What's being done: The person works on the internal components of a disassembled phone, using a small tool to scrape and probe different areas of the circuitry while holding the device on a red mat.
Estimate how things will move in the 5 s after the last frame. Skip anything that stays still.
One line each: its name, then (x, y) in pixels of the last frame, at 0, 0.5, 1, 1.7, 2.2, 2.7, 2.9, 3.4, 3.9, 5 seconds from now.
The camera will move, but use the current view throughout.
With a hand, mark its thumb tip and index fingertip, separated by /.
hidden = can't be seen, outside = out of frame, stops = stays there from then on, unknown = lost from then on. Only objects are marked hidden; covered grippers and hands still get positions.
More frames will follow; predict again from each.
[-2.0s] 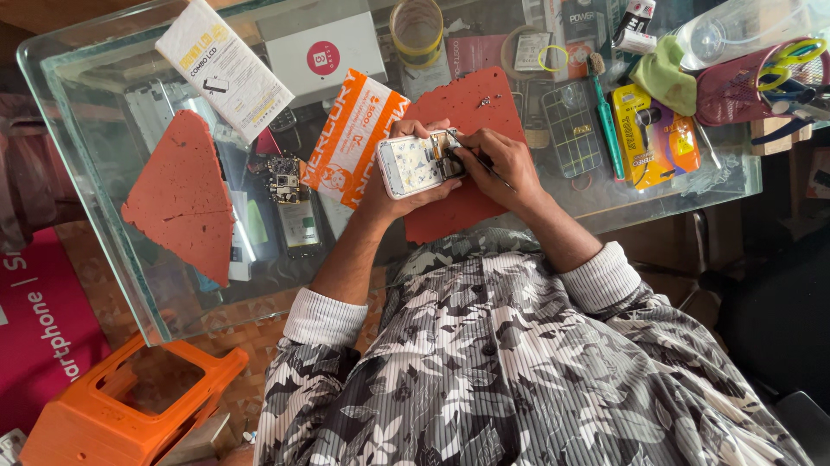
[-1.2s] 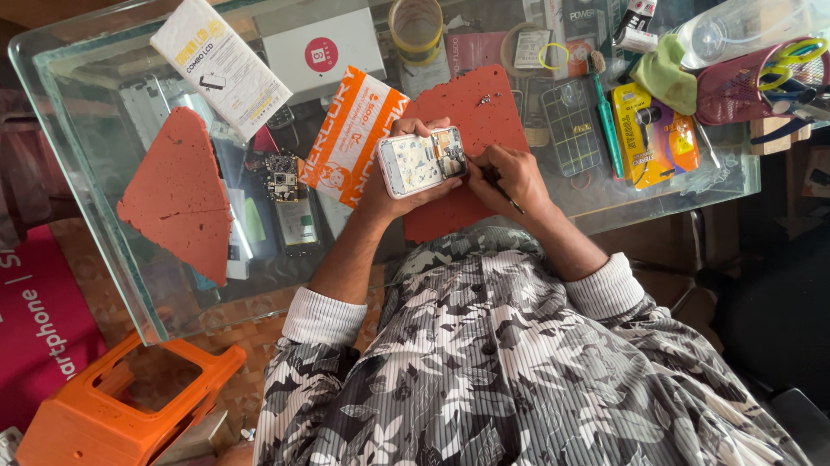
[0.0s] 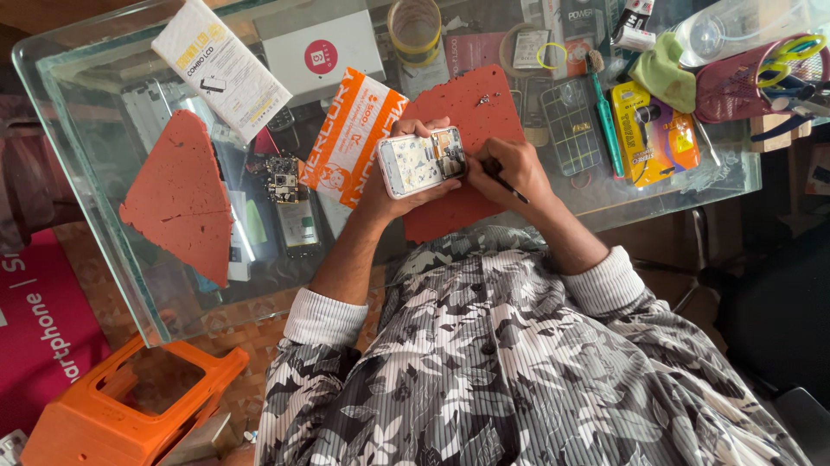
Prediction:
disassembled white smartphone: (423, 162) (417, 171) (412, 180) (430, 175) (430, 158) (428, 157) (430, 157) (431, 157) (430, 157) (436, 167)
thin black metal scraping tool: (503, 183) (531, 169) (521, 167) (523, 165) (529, 145) (535, 125) stops
green toothbrush: (606, 114) (606, 114) (606, 114) (606, 114) (606, 114) (600, 99) (600, 93) (517, 170) (516, 192) (519, 177)
left hand: (455, 186)/(430, 137) (445, 213)/(420, 150) (453, 230)/(453, 155) (442, 218)/(454, 145) (465, 192)/(437, 130) (462, 191)/(437, 131) (463, 192)/(437, 131) (464, 183)/(434, 133) (464, 182)/(435, 132) (466, 198)/(441, 145)
right hand: (471, 164)/(486, 167) (504, 141)/(493, 138) (494, 147)/(489, 145) (504, 150)/(497, 132) (502, 177)/(557, 83) (595, 117)/(607, 111) (599, 116)/(607, 110) (511, 192)/(491, 144) (520, 214)/(495, 166) (509, 204)/(494, 165)

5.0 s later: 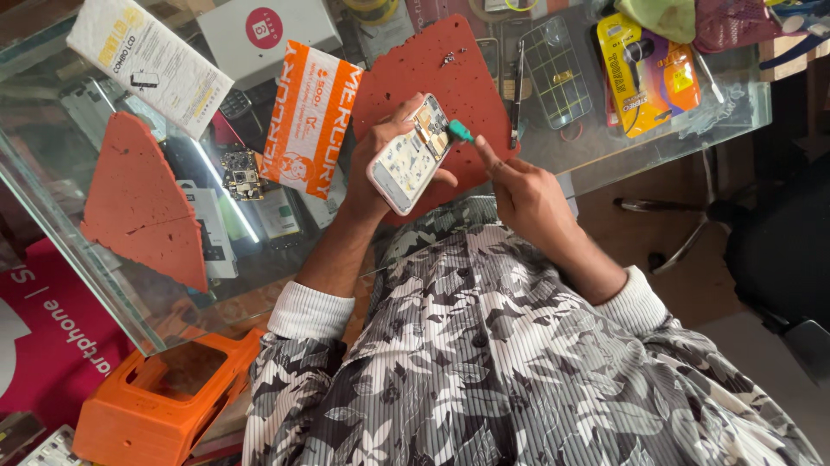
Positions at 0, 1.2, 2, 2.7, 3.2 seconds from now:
disassembled white smartphone: (411, 154) (401, 142) (372, 124) (375, 85) (374, 83)
green toothbrush: (499, 162) (498, 163) (509, 137) (471, 138) (462, 128)
left hand: (449, 183)/(413, 130) (442, 162)/(402, 113) (393, 132)/(379, 84) (391, 88)/(384, 87) (387, 87)/(383, 85)
right hand: (497, 184)/(476, 144) (510, 182)/(475, 134) (507, 162)/(480, 118) (478, 160)/(451, 109) (471, 155)/(445, 103)

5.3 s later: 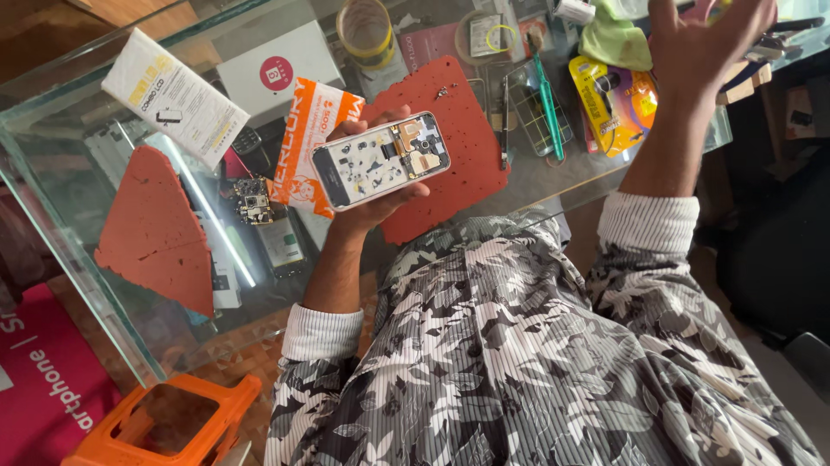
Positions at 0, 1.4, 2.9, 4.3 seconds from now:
disassembled white smartphone: (381, 160) (399, 244) (404, 175) (408, 175)
left hand: (420, 195)/(374, 129) (443, 311)/(372, 155) (438, 197)/(403, 151) (443, 195)/(404, 152)
right hand: (669, 0)/outside (500, 252)/(480, 193) unknown

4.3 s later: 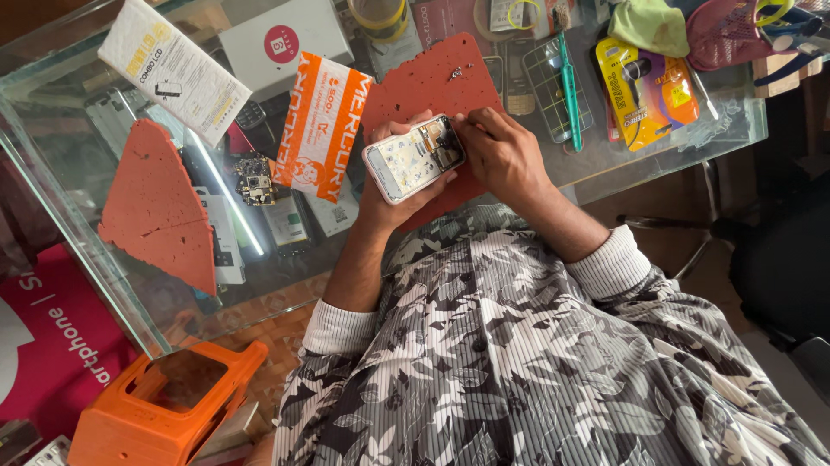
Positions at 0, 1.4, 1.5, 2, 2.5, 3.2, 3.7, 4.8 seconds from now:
right hand: (465, 137)/(456, 117) (467, 146)/(454, 115) (467, 146)/(452, 116) (469, 150)/(451, 121) (467, 145)/(457, 133) (465, 149)/(453, 141) (469, 150)/(455, 142) (458, 150)/(449, 136)

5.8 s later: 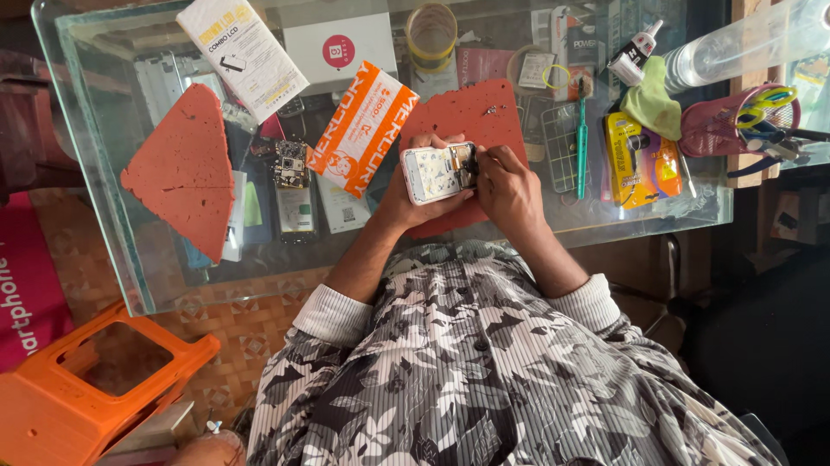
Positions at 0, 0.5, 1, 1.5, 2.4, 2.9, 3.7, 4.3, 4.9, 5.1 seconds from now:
left hand: (467, 199)/(446, 150) (467, 197)/(446, 150) (468, 198)/(447, 150) (464, 200)/(445, 149) (467, 199)/(445, 152) (472, 204)/(457, 144) (472, 207)/(454, 149) (408, 175)/(392, 158) (498, 390)/(544, 354) outside/(655, 455)
right hand: (484, 172)/(478, 152) (483, 172)/(477, 154) (484, 170)/(479, 151) (490, 187)/(480, 169) (490, 188)/(487, 181) (491, 186)/(482, 168) (495, 189)/(488, 180) (487, 184)/(478, 159) (485, 178)/(477, 156) (480, 175)/(475, 157)

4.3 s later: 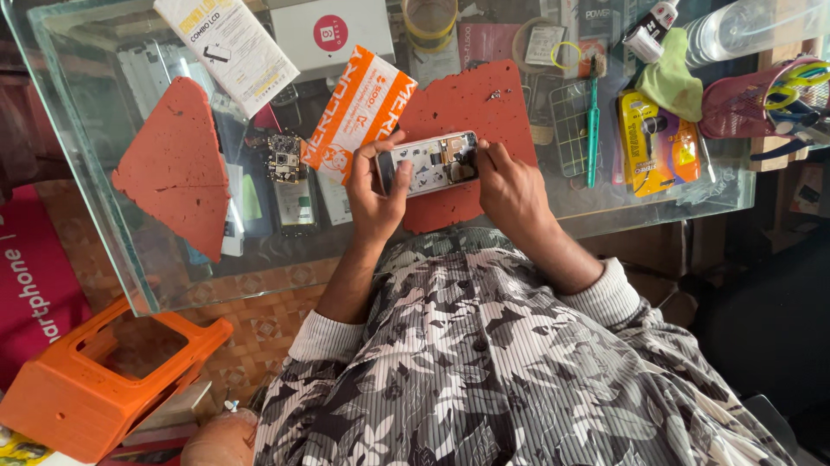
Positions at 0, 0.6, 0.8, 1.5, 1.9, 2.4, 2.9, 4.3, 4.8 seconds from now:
left hand: (408, 165)/(391, 146) (486, 438)/(541, 390) outside outside/(713, 464) outside (447, 186)/(426, 131) (438, 202)/(412, 141) (456, 193)/(427, 140) (459, 192)/(428, 140)

